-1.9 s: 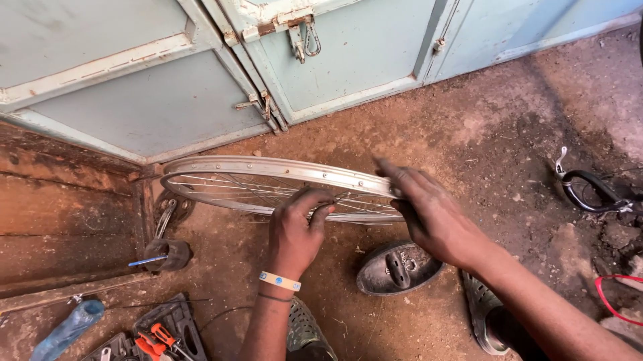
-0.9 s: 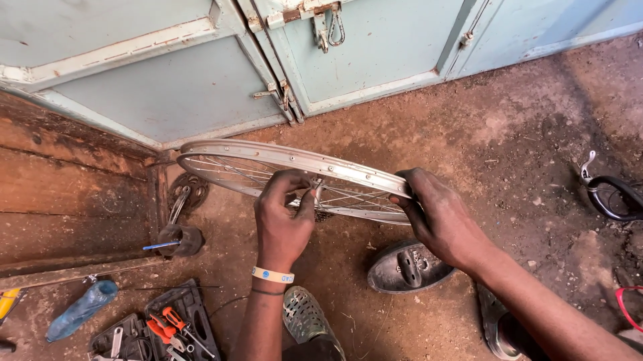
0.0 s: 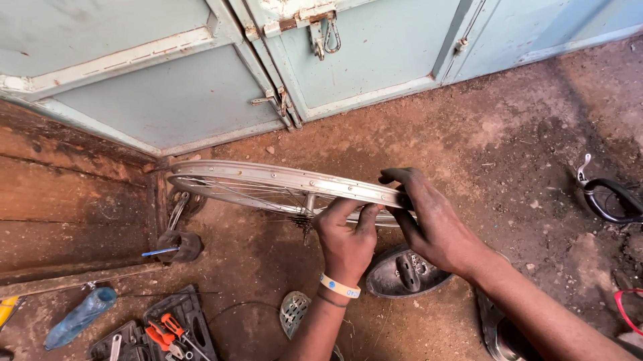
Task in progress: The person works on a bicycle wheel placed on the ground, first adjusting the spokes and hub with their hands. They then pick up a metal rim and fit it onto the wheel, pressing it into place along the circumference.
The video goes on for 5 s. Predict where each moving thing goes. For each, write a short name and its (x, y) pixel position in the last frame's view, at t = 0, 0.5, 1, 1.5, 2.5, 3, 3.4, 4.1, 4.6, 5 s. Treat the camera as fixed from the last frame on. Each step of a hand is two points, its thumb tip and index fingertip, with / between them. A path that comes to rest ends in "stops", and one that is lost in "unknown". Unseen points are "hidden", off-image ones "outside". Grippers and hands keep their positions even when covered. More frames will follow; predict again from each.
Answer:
silver spoked bicycle wheel without tire: (293, 193) (292, 187) (292, 187) (288, 191) (286, 197) (281, 208) (281, 217) (293, 197) (296, 194) (297, 193)
left hand: (370, 207)/(374, 204) (368, 199)/(372, 181) (363, 202)/(362, 194) (360, 206)/(356, 196) (361, 211)/(357, 198) (368, 206)/(364, 222) (370, 211)/(373, 187) (367, 203)/(366, 208) (376, 214)/(370, 180) (376, 211)/(381, 195)
right hand: (395, 212)/(382, 176) (386, 208)/(378, 185) (382, 210)/(375, 189) (382, 211)/(375, 192) (386, 211)/(380, 192) (393, 212)/(382, 192) (396, 210)/(386, 189) (393, 213)/(388, 181) (403, 203)/(385, 196) (403, 206)/(387, 197)

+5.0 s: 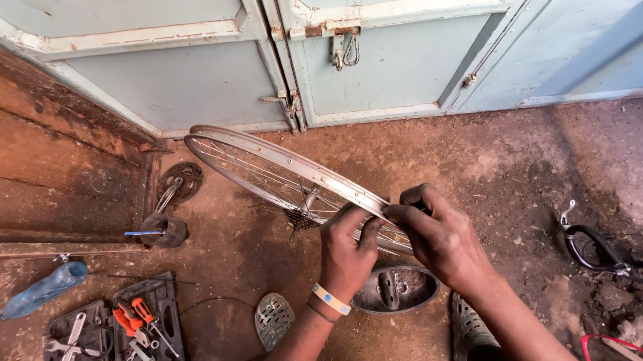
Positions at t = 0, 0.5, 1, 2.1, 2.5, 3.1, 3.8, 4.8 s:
silver spoked bicycle wheel without tire: (302, 190) (303, 193) (272, 202) (271, 205) (274, 206) (273, 205) (266, 204) (267, 208)
left hand: (375, 218)/(383, 203) (372, 225)/(376, 221) (336, 212)/(336, 204) (326, 212)/(323, 205) (329, 215)/(328, 207) (327, 211)/(332, 213) stops
right hand: (402, 217)/(389, 206) (406, 220)/(387, 223) (346, 215)/(342, 212) (344, 219)/(340, 222) (350, 220)/(337, 218) (343, 220)/(341, 218) (340, 218)/(332, 219) (341, 219)/(335, 221)

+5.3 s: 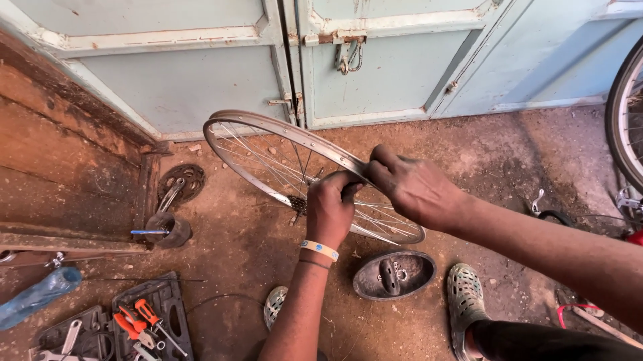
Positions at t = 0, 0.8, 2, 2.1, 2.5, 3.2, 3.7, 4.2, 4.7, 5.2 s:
silver spoked bicycle wheel without tire: (311, 178) (312, 177) (318, 175) (316, 177) (314, 177) (321, 176) (318, 178) (326, 174) (331, 169) (328, 168)
left hand: (362, 182)/(364, 183) (361, 182)/(364, 183) (369, 185)/(376, 185) (367, 185)/(374, 184) (365, 186)/(371, 183) (378, 195)/(361, 205) (357, 197)/(354, 194) (363, 191)/(360, 189) (339, 178)/(351, 181) (357, 188)/(365, 188)
right hand: (380, 179)/(373, 182) (382, 183)/(381, 188) (382, 180)/(372, 185) (381, 181)/(373, 186) (397, 192)/(398, 182) (400, 283)/(396, 284) (436, 249)/(431, 259) (409, 211)/(408, 205) (415, 190)/(410, 203) (406, 188)/(400, 200)

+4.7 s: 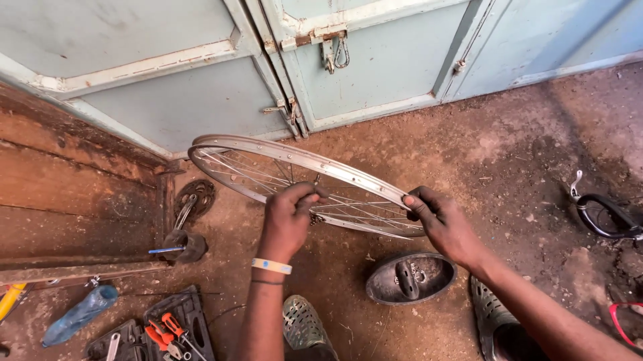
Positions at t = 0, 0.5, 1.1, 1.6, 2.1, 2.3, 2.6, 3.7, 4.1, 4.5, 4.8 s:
left hand: (317, 197)/(330, 199) (338, 205)/(347, 204) (356, 205)/(362, 207) (326, 183)/(340, 181) (319, 175)/(329, 169) (319, 176)/(316, 171) (361, 192)/(357, 194) (379, 200)/(381, 187) (380, 193)/(386, 179) (378, 194)/(381, 185) (379, 199)/(377, 188)
right hand: (406, 201)/(403, 213) (393, 200)/(390, 213) (397, 194)/(392, 198) (401, 194)/(396, 181) (408, 186)/(402, 165) (409, 184)/(403, 163) (409, 185)/(400, 165) (400, 197)/(390, 177) stops

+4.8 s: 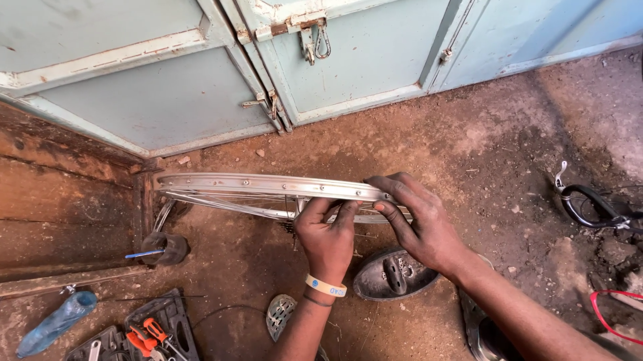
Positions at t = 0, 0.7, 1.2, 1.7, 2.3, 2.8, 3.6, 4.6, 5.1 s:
silver spoked bicycle wheel without tire: (287, 198) (288, 197) (288, 197) (294, 200) (263, 210) (242, 227) (261, 220) (272, 216) (268, 219)
left hand: (357, 204)/(354, 192) (360, 202)/(361, 188) (357, 203)/(356, 192) (363, 205)/(365, 195) (320, 201)/(322, 189) (290, 213)/(305, 213) (298, 216)/(307, 215) (320, 214)/(329, 214) (314, 216)/(323, 206)
right hand: (377, 203)/(366, 181) (379, 202)/(369, 181) (377, 206)/(368, 184) (384, 201)/(374, 186) (323, 193)/(320, 198) (303, 203)/(294, 206) (323, 204)/(293, 208) (351, 206)/(328, 211) (320, 204)/(321, 206)

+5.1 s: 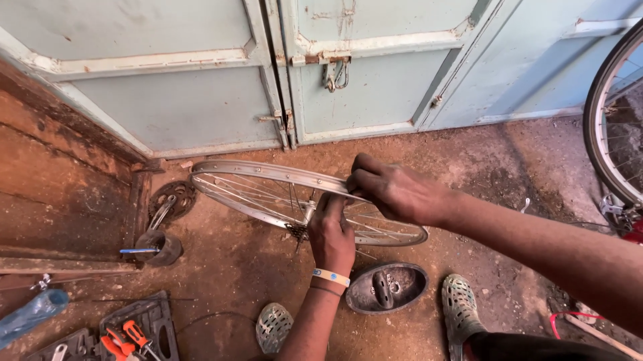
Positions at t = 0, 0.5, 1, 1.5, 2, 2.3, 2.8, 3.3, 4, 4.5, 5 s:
left hand: (342, 206)/(352, 197) (330, 212)/(347, 201) (330, 205)/(346, 199) (330, 206)/(346, 200) (335, 207)/(351, 200) (335, 206)/(352, 200) (335, 203)/(352, 200) (339, 208)/(356, 204) (346, 212)/(362, 209) stops
right hand: (358, 190)/(356, 194) (350, 192)/(346, 195) (358, 180)/(348, 186) (360, 186)/(348, 193) (373, 179)/(350, 186) (374, 186)/(351, 190) (371, 184)/(356, 188) (373, 185)/(357, 190) (388, 192)/(369, 194) (386, 195)/(370, 199) (388, 197)/(371, 200)

